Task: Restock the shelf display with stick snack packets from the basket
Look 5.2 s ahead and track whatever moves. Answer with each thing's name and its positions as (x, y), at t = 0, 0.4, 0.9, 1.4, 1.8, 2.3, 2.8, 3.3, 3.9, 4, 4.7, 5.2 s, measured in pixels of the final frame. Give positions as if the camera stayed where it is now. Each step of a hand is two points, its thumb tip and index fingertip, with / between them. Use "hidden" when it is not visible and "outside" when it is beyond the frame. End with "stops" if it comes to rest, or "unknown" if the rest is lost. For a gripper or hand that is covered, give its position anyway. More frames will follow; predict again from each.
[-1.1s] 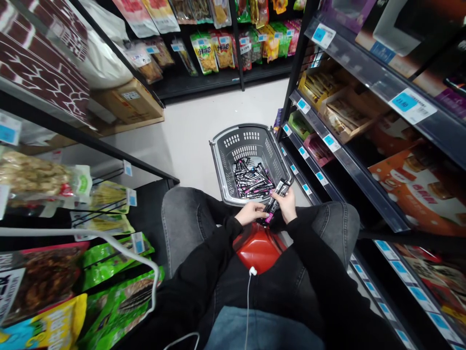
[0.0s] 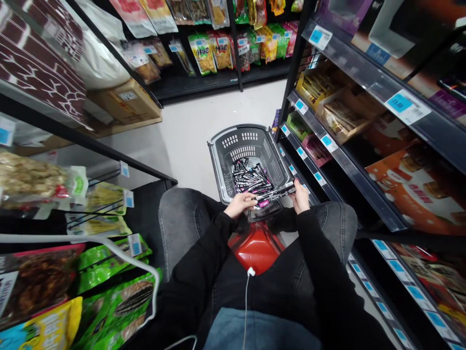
bunch of black and pink stick packets: (275, 194) (258, 188) hidden hidden hidden hidden hidden hidden hidden hidden hidden hidden
bunch of black and pink stick packets: hidden hidden (457, 75) (454, 79) (463, 68) (323, 145) (273, 212) (266, 200) (265, 200) (264, 202) (263, 193) (266, 193)
left hand: (258, 203)/(258, 199) (243, 192)/(239, 187) (252, 206)/(253, 204) (252, 207)/(253, 204) (251, 208)/(252, 205) (252, 189)/(261, 192) (256, 199)/(254, 195) (257, 200)/(256, 193) (254, 195)/(254, 194) (254, 195)/(253, 194) (253, 196)/(252, 186) (258, 204)/(257, 190)
right hand: (294, 179)/(288, 186) (289, 178)/(285, 179) (457, 88)/outside (449, 98)/(462, 93) outside (330, 139)/(330, 140) (278, 210)/(273, 206) (278, 202)/(278, 195) (280, 203)/(278, 195) (278, 204)/(277, 197) (277, 196)/(281, 186) (280, 190)/(284, 185)

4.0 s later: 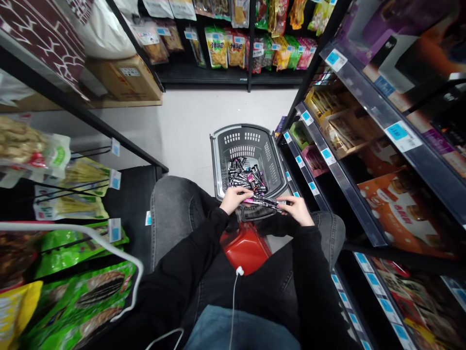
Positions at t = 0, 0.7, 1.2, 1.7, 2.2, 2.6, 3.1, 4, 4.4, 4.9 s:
bunch of black and pink stick packets: (263, 202) (263, 194) (266, 195) (264, 199) (262, 196) (261, 194) (269, 210) (268, 199) (274, 205) (276, 203)
left hand: (254, 194)/(253, 194) (254, 195)/(253, 186) (257, 203)/(257, 190) (256, 197)/(257, 194) (256, 195)/(253, 196) (251, 189)/(249, 193) (258, 215)/(258, 211) (264, 218)/(265, 211) (264, 225)/(266, 218) (261, 217)/(264, 209)
right hand: (277, 206)/(276, 200) (277, 199)/(281, 190) (280, 193)/(284, 189) (280, 200)/(279, 195) (277, 193)/(278, 196) (276, 192)/(276, 195) (283, 195)/(284, 191) (260, 201)/(264, 197) (277, 190)/(278, 194) (293, 186)/(288, 193)

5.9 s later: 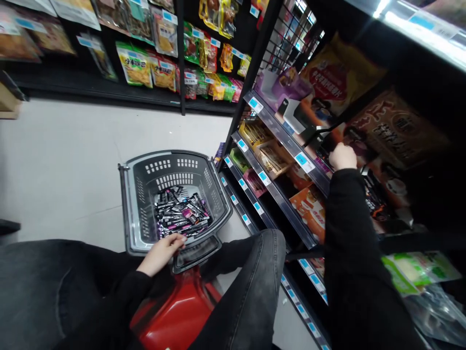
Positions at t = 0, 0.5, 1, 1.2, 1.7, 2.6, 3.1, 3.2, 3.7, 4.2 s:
bunch of black and pink stick packets: hidden hidden (251, 178) (192, 238) (201, 250) (199, 252) (196, 243) (195, 241) (192, 275) (193, 262)
left hand: (190, 239)/(187, 243) (187, 241)/(187, 244) (186, 236)/(192, 232) (182, 242)/(186, 221) (195, 251)/(190, 244) (191, 251)/(192, 243) (186, 240)/(182, 235) (185, 240)/(181, 229) (200, 270)/(198, 271) unknown

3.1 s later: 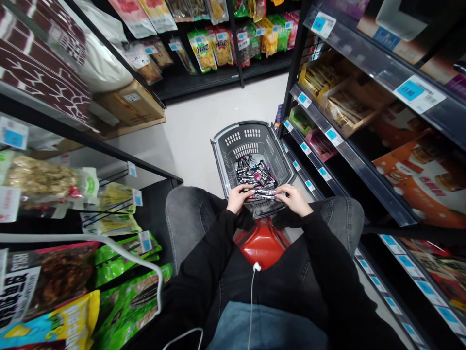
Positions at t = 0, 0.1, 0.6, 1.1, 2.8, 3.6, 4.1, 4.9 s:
bunch of black and pink stick packets: (264, 193) (262, 192) (263, 216) (263, 207) hidden hidden hidden hidden
bunch of black and pink stick packets: hidden hidden hidden hidden hidden outside (354, 137) (259, 192)
left hand: (256, 191)/(253, 187) (255, 190)/(251, 182) (269, 214)/(268, 215) unknown

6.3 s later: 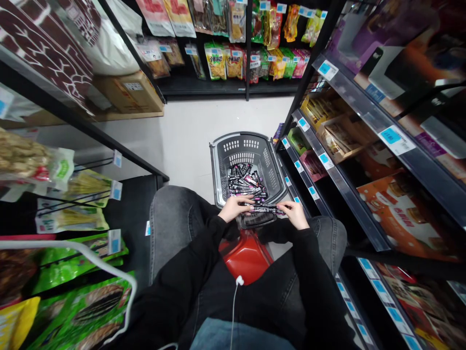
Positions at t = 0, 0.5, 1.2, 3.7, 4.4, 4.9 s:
bunch of black and pink stick packets: (262, 208) (262, 209) (255, 227) hidden hidden hidden
bunch of black and pink stick packets: hidden hidden hidden (458, 113) (252, 200) (264, 202)
left hand: (255, 208)/(255, 203) (253, 204)/(252, 202) (266, 219)/(267, 223) (247, 219)/(246, 214) (249, 199)/(248, 191) (255, 205)/(253, 198)
right hand: (277, 206)/(276, 206) (279, 205)/(281, 203) (267, 211)/(271, 201) outside (261, 208)/(256, 202) (280, 206)/(281, 200)

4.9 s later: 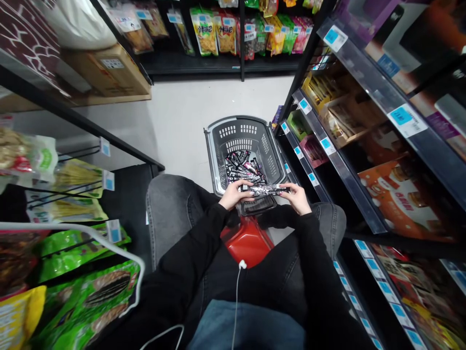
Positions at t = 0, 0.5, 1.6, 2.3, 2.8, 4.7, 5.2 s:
bunch of black and pink stick packets: (264, 190) (262, 191) (262, 212) (264, 212) (266, 210) hidden hidden
left hand: (255, 193)/(251, 186) (252, 188)/(251, 187) (261, 223)/(267, 211) (257, 231)/(273, 210) (259, 227)/(269, 214) (239, 209)/(244, 207) unknown
right hand: (280, 193)/(280, 187) (280, 187)/(280, 188) (273, 186)/(270, 193) (271, 189)/(270, 190) (274, 186)/(275, 189) outside outside

